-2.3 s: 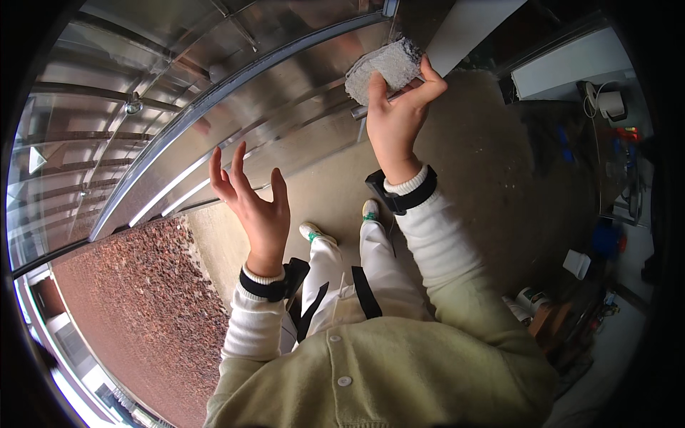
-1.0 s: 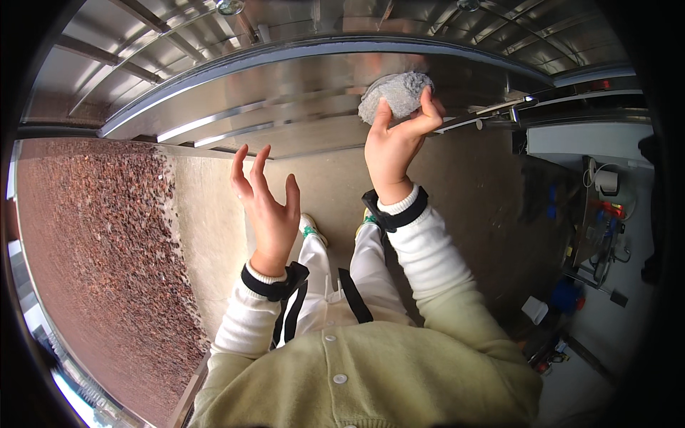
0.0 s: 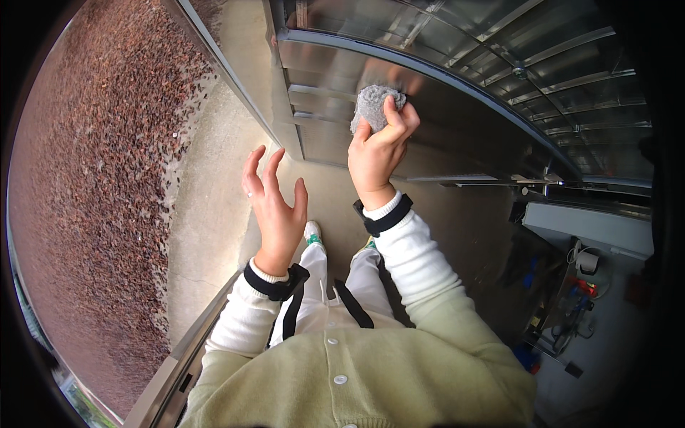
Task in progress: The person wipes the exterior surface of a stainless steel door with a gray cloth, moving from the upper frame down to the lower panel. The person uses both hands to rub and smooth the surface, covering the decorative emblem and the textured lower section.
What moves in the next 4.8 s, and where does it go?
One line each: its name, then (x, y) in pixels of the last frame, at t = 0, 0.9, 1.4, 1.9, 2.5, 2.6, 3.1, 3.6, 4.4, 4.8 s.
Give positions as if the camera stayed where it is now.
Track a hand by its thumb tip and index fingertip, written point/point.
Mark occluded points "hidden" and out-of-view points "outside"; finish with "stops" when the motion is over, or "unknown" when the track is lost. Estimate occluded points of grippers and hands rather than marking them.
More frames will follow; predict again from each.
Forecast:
gray folded cloth: (377, 110) (292, 109) (287, 145) (284, 134) (262, 104) (264, 103) (274, 96) (303, 95) (396, 117) (320, 82)
right hand: (361, 119)/(386, 96) (298, 128)/(292, 91) (305, 160)/(284, 129) (329, 157)/(328, 121) (363, 153)/(359, 138) (367, 150)/(364, 133) (374, 135)/(383, 119) (371, 137)/(382, 119) (398, 139)/(408, 125) (396, 139)/(405, 125)

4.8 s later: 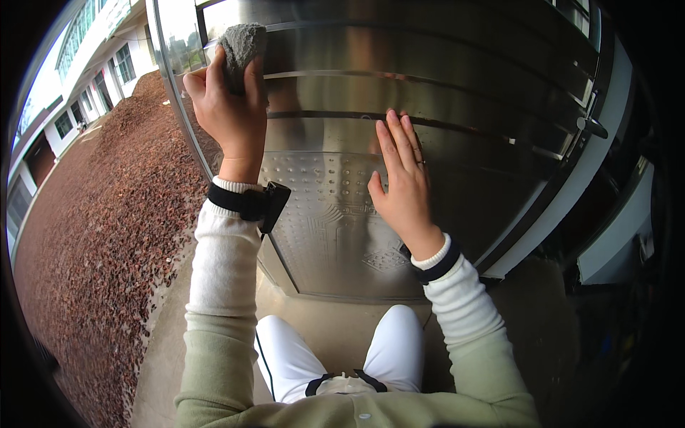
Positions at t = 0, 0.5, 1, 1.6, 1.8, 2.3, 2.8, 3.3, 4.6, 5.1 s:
gray folded cloth: (242, 56) (311, 55) (393, 75) (408, 85) (403, 92) (392, 103) (385, 95) (383, 90) (526, 136) (555, 149)
left hand: (258, 61)/(222, 47) (321, 68)/(292, 42) (398, 92)/(378, 59) (407, 96)/(393, 68) (395, 99)/(380, 79) (370, 114)/(358, 99) (359, 130)/(360, 107) (353, 132)/(357, 111) (470, 184)/(490, 144) (467, 179)/(486, 138)
right hand: (384, 170)/(380, 121) (433, 182)/(442, 138) (434, 179)/(448, 137) (409, 138)/(431, 102) (397, 132)/(425, 92) (386, 123)/(400, 83) (386, 126)/(386, 84) (380, 118)/(372, 84) (518, 145)/(538, 124) (550, 148)/(572, 143)

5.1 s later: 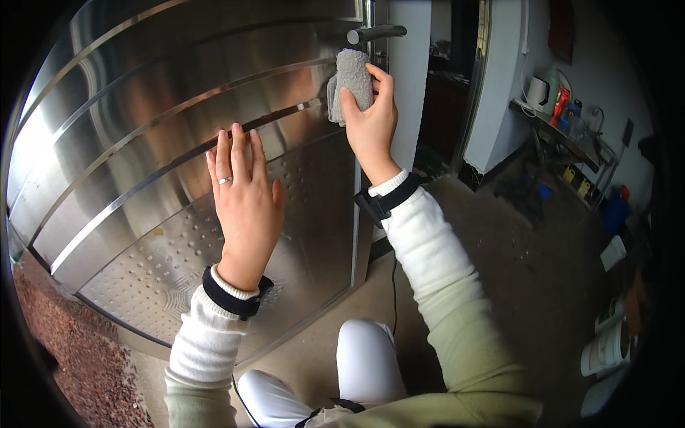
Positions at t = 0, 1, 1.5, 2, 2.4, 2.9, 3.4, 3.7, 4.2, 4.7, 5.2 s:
gray folded cloth: (351, 86) (303, 75) (299, 95) (351, 102) (359, 112) (320, 122) (260, 140) (231, 152) (179, 178) (138, 202) (107, 224)
left hand: (267, 182)/(254, 131) (264, 183)/(254, 133) (261, 182)/(251, 133) (261, 184)/(252, 130) (236, 239)/(200, 200) (226, 259)/(177, 228) (217, 269)/(164, 242) (211, 277)/(157, 254) (198, 293)/(145, 275) (192, 300)/(140, 284) (173, 311)/(135, 290)
right hand: (344, 88)/(368, 67) (300, 91)/(316, 55) (305, 115)/(309, 78) (346, 111)/(363, 84) (349, 118)/(369, 97) (312, 133)/(329, 106) (259, 154)/(258, 118) (233, 167)/(224, 131) (188, 190)/(164, 160) (152, 212)/(120, 188) (122, 231)/(91, 214)

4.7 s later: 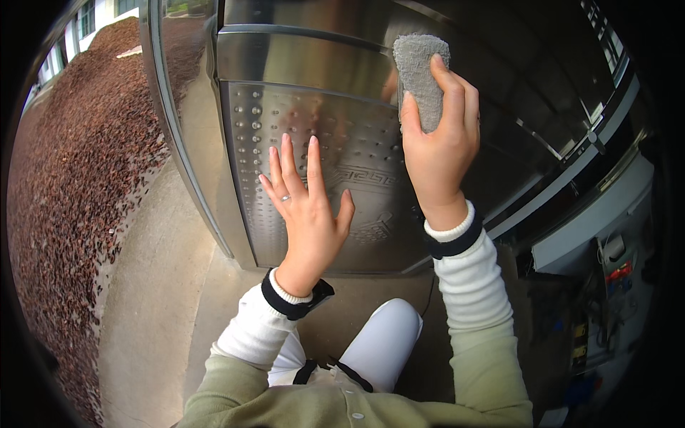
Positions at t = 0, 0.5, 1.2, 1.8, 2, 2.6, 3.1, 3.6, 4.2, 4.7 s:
gray folded cloth: (421, 80) (368, 61) (293, 49) (233, 106) (236, 124) (240, 138) (232, 141) (194, 99) (202, 97) (218, 130)
left hand: (343, 192)/(314, 138) (311, 188)/(295, 138) (291, 182)/(270, 134) (244, 160)/(233, 130) (241, 152)/(232, 123) (235, 156)/(221, 126) (238, 160)/(216, 136) (199, 120)/(154, 93) (199, 118)/(180, 86) (218, 148)/(187, 126)
right hand: (410, 97)/(431, 57) (365, 81)/(375, 37) (306, 74)/(284, 32) (254, 124)/(226, 100) (248, 140)/(240, 100) (242, 154)/(246, 107) (244, 152)/(242, 108) (268, 172)/(254, 141) (291, 187)/(273, 170) (298, 198)/(281, 185)

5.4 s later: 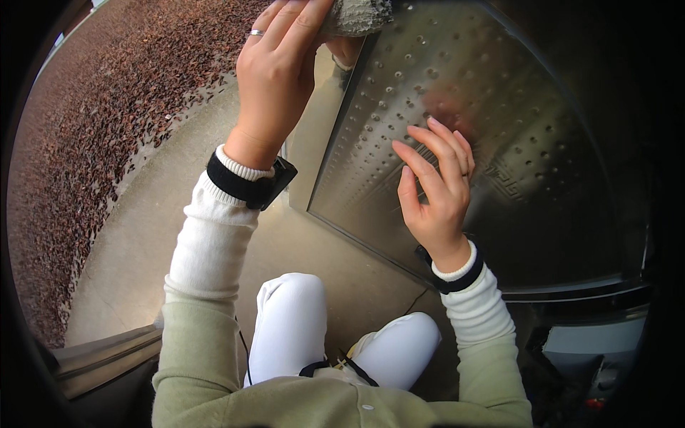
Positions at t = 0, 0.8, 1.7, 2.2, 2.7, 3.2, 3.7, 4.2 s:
gray folded cloth: (355, 17) (339, 92) (365, 74) (385, 48) (490, 92) (528, 129) (498, 116) (491, 101)
left hand: (310, 32)/outside (324, 106)/(351, 73) (357, 98)/(345, 48) (387, 68)/(366, 14) (469, 110)/(493, 62) (505, 148)/(532, 102) (472, 116)/(477, 91) (436, 117)/(443, 71)
right hand: (412, 168)/(398, 146) (397, 175)/(382, 160) (430, 187)/(418, 168) (460, 196)/(450, 178) (473, 206)/(466, 190) (520, 189)/(534, 165) (486, 140)/(524, 111) (467, 123)/(486, 83)

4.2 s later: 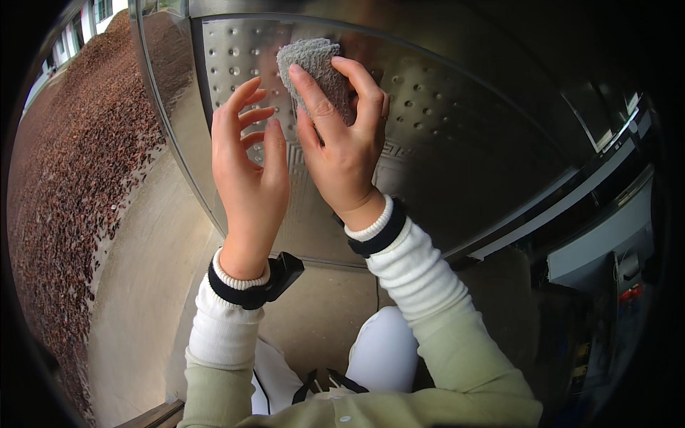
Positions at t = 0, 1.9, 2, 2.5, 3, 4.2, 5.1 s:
gray folded cloth: (316, 83) (443, 142) (440, 142) (509, 168) (551, 180) (536, 212) (494, 240)
left hand: (274, 123)/(260, 84) (392, 203)/(403, 153) (393, 203)/(404, 154) (413, 225)/(440, 181) (430, 234)/(461, 199) (421, 235)/(456, 210) (377, 263)/(400, 249)
right hand: (312, 113)/(291, 73) (430, 158)/(432, 140) (431, 159)/(434, 141) (495, 172)/(516, 161) (540, 180)/(561, 172) (530, 212)/(553, 212) (487, 239)/(516, 242)

